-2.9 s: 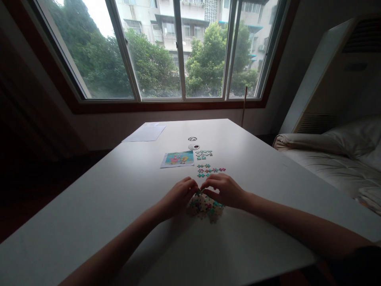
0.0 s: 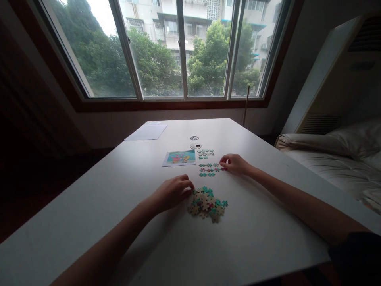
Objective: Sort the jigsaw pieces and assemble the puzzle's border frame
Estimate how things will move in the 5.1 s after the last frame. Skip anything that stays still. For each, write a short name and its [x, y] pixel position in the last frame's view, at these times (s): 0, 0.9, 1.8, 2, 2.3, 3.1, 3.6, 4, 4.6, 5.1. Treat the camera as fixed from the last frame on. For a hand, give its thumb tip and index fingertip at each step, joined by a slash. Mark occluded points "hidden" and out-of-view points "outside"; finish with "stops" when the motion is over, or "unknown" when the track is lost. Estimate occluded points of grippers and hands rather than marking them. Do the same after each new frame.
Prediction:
green jigsaw edge piece: [195, 190] [206, 186] [208, 182] [207, 182] [218, 166] [220, 164] [220, 155] [218, 151] stops
teal jigsaw edge piece: [205, 189] [205, 189] [205, 189] [205, 189] [205, 189] [197, 189] [194, 187] [194, 186] [198, 187] [198, 186]
left hand: [190, 191]/[194, 192] [204, 185]/[203, 184] [209, 183]/[204, 180] [205, 179]/[203, 180] [194, 188]/[209, 188] [195, 188]/[195, 187] [191, 183]/[193, 185] stops
right hand: [222, 165]/[221, 165] [215, 186]/[211, 183] [212, 193]/[209, 185] [214, 190]/[211, 182] [222, 174]/[220, 166] [225, 170]/[223, 164] [222, 160]/[221, 156] [220, 152]/[220, 151] stops

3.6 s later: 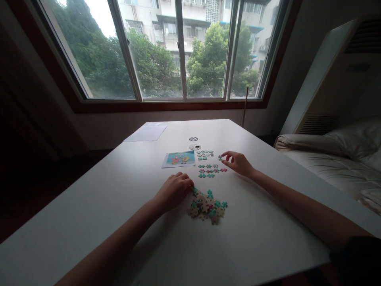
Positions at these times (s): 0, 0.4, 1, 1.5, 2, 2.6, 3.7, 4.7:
teal jigsaw edge piece: [195, 191] [194, 190] [198, 190] [199, 190] [193, 188] [205, 189] [210, 186] [210, 186]
left hand: [191, 187]/[194, 189] [190, 187]/[194, 188] [193, 188]/[197, 188] [193, 186]/[196, 188] [188, 184]/[188, 187] [200, 186]/[202, 192] [210, 190]/[211, 187] [210, 192]/[206, 191]
right hand: [222, 162]/[221, 158] [220, 154]/[220, 152] [219, 152]/[219, 151] [220, 152]/[219, 150] [223, 153]/[222, 152] [213, 193]/[213, 189] [215, 186]/[213, 185] [216, 188]/[214, 187]

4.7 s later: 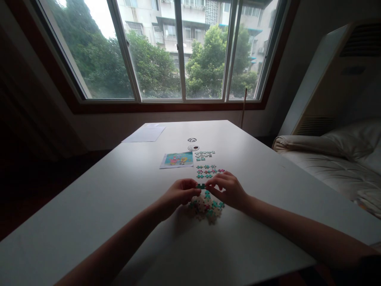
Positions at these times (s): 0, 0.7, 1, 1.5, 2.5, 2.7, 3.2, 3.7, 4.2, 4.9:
teal jigsaw edge piece: [201, 186] [213, 172] [213, 172] [212, 161] [208, 159] stops
green jigsaw edge piece: hidden hidden hidden [194, 194] [189, 194] [190, 194] [199, 189] [199, 189] [199, 187] [202, 182]
left hand: [202, 191]/[199, 191] [188, 193]/[197, 189] [192, 197]/[199, 194] [190, 196]/[196, 193] [186, 194]/[191, 195] [188, 191]/[191, 194] [200, 187]/[200, 189] [200, 187]/[201, 187] [198, 187]/[199, 185] [194, 188]/[197, 185]
right hand: [208, 188]/[207, 187] [219, 174]/[218, 174] [219, 174]/[218, 174] [215, 161]/[215, 162] [208, 163]/[206, 163] [208, 174]/[206, 174] [202, 193]/[202, 189] [202, 190]/[204, 188] [204, 189]/[204, 189] [209, 182]/[207, 183]

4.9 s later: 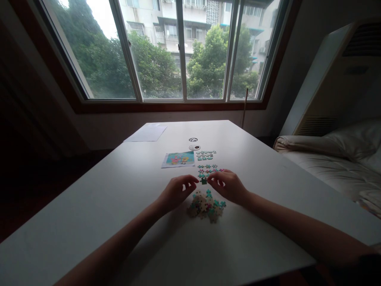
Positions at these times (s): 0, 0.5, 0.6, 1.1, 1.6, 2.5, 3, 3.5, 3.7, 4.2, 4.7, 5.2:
green jigsaw edge piece: [204, 180] [210, 174] [210, 174] [213, 156] [213, 153] [217, 152] stops
green jigsaw edge piece: hidden hidden hidden hidden hidden [182, 188] [201, 187] [205, 188] [207, 183] [217, 170] [217, 170] [221, 155]
left hand: [196, 186]/[199, 184] [195, 196]/[201, 196] [194, 196]/[200, 196] [191, 194]/[194, 195] [185, 192]/[189, 195] [183, 186]/[186, 189] [203, 183]/[199, 189] [207, 184]/[202, 192] [201, 183]/[200, 189] [192, 193]/[198, 196] [191, 193]/[195, 194] [192, 194]/[193, 194]
right hand: [210, 181]/[209, 182] [217, 175]/[215, 175] [216, 175]/[214, 175] [216, 156]/[216, 156] [216, 152]/[216, 152] [212, 161]/[209, 160] [207, 195]/[206, 184] [209, 194]/[207, 185] [211, 189]/[210, 181] [220, 175]/[219, 168] [220, 174]/[219, 168] [223, 158]/[224, 155]

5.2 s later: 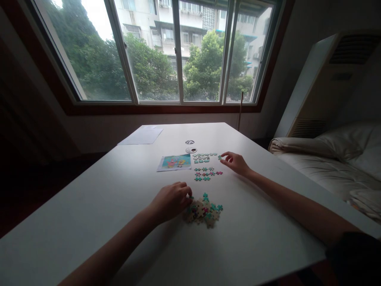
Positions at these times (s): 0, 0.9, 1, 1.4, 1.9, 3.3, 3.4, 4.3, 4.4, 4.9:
teal jigsaw edge piece: [192, 198] [189, 198] [189, 197] [188, 195] [198, 189] [210, 169] [210, 169] [224, 153] stops
teal jigsaw piece: [205, 195] [205, 195] [205, 195] [205, 195] hidden [191, 195] [191, 195] [188, 194] stops
left hand: [190, 199]/[191, 198] [184, 198]/[187, 196] [184, 197]/[187, 195] [185, 196]/[188, 196] [200, 188]/[196, 189] [188, 194]/[189, 195] [188, 194]/[189, 194] [182, 193]/[184, 192] stops
right hand: [222, 161]/[222, 157] [218, 155]/[219, 153] [219, 155]/[218, 153] [210, 166]/[208, 166] [203, 195]/[203, 186] [213, 176]/[213, 170] [213, 176]/[213, 170] [224, 154]/[225, 153] stops

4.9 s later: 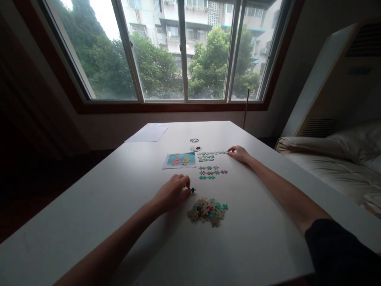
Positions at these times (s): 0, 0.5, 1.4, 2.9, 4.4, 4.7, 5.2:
teal jigsaw piece: [193, 190] [192, 180] [204, 184] [220, 175] [221, 178] [221, 178] hidden
teal jigsaw piece: [224, 207] [224, 207] [224, 207] [224, 207] [226, 208] [220, 200] [209, 194]
left hand: [188, 190]/[188, 190] [191, 183]/[187, 184] [201, 186]/[198, 182] [191, 191]/[192, 192] [194, 191]/[195, 192] [199, 194]/[198, 196] [206, 194]/[205, 199]
right hand: [228, 153]/[228, 152] [221, 154]/[219, 154] [209, 185]/[209, 185] [222, 174]/[223, 174] [233, 213]/[228, 205] [227, 205]/[226, 199] [214, 195]/[214, 190]

